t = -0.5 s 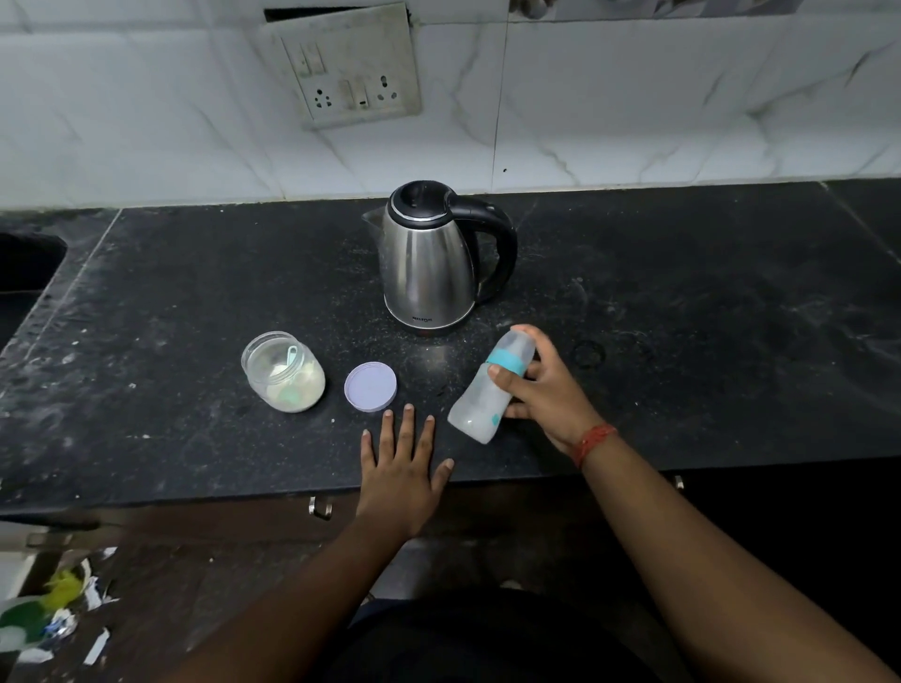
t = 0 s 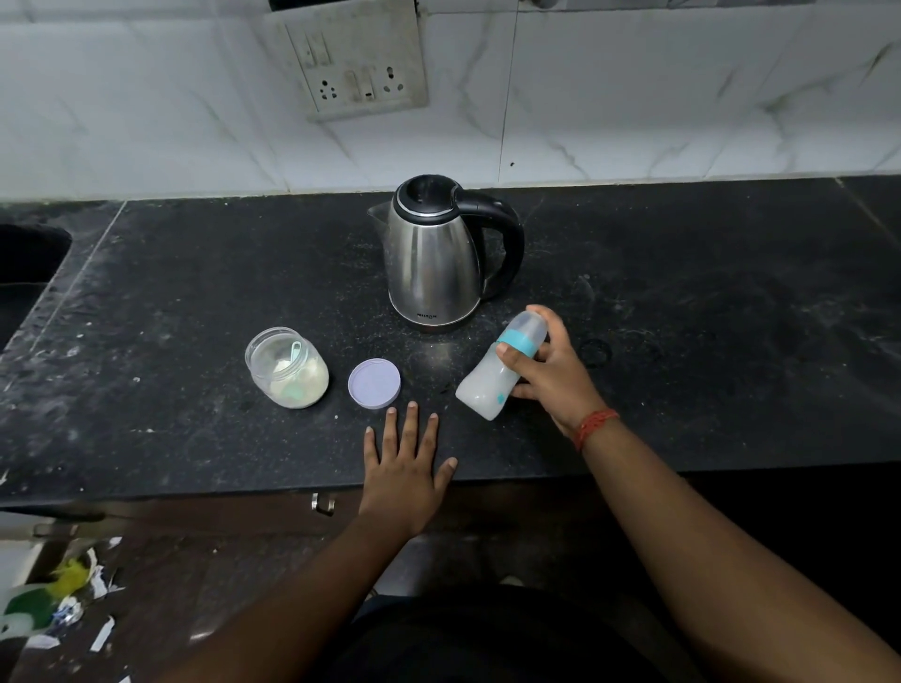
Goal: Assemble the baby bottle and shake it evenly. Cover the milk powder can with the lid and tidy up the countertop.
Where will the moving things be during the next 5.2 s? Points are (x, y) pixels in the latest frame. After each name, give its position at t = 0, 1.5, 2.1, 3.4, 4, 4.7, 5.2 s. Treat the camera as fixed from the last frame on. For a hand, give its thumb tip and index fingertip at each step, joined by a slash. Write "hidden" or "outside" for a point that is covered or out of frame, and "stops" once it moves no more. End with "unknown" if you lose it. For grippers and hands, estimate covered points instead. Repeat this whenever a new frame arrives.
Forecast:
baby bottle with teal collar: (501, 366) (477, 349) stops
clear milk powder jar: (287, 369) (287, 369) (281, 365) (369, 356) (362, 364) (349, 349) (349, 359)
round lavender lid: (373, 383) (373, 383) (365, 375) (385, 336) (375, 342) (352, 325) (355, 340)
left hand: (450, 459)/(430, 414) (311, 349)/(268, 291) (305, 397)/(266, 347) (402, 384)/(371, 319) (393, 390)/(367, 317) (384, 371)/(359, 322) (378, 370)/(345, 326)
right hand: (498, 350)/(524, 308) (373, 373)/(385, 333) (353, 396)/(363, 346) (367, 373)/(375, 303) (375, 368)/(348, 311) (329, 337)/(370, 314) (339, 373)/(366, 304)

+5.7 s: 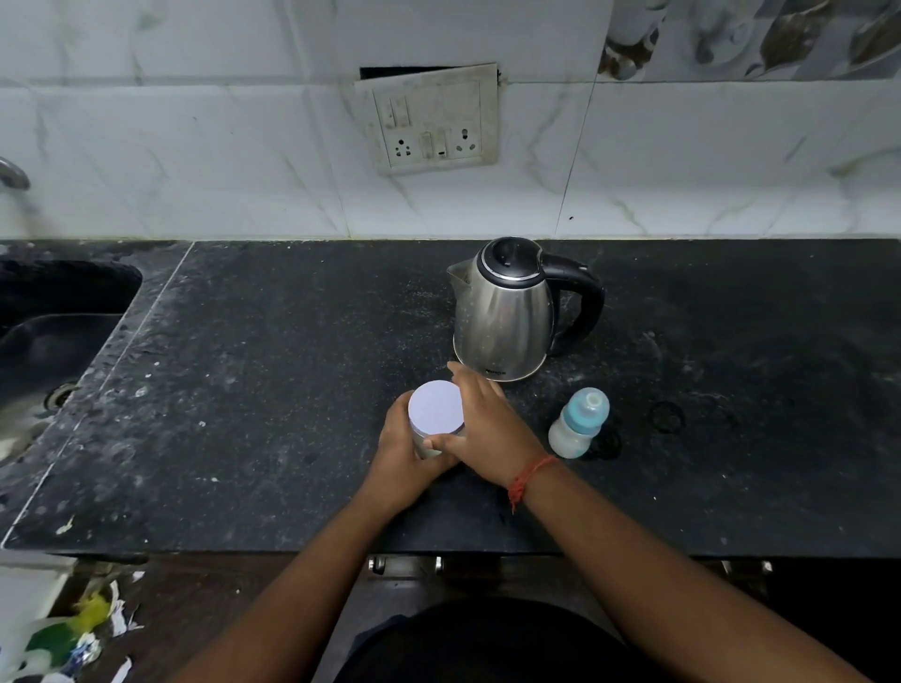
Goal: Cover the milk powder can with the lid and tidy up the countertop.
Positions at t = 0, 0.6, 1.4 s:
left hand: (464, 453)/(425, 394) (490, 322)/(440, 263) (514, 323)/(468, 281)
right hand: (426, 439)/(451, 362) (538, 295)/(569, 260) (573, 290)/(562, 261)

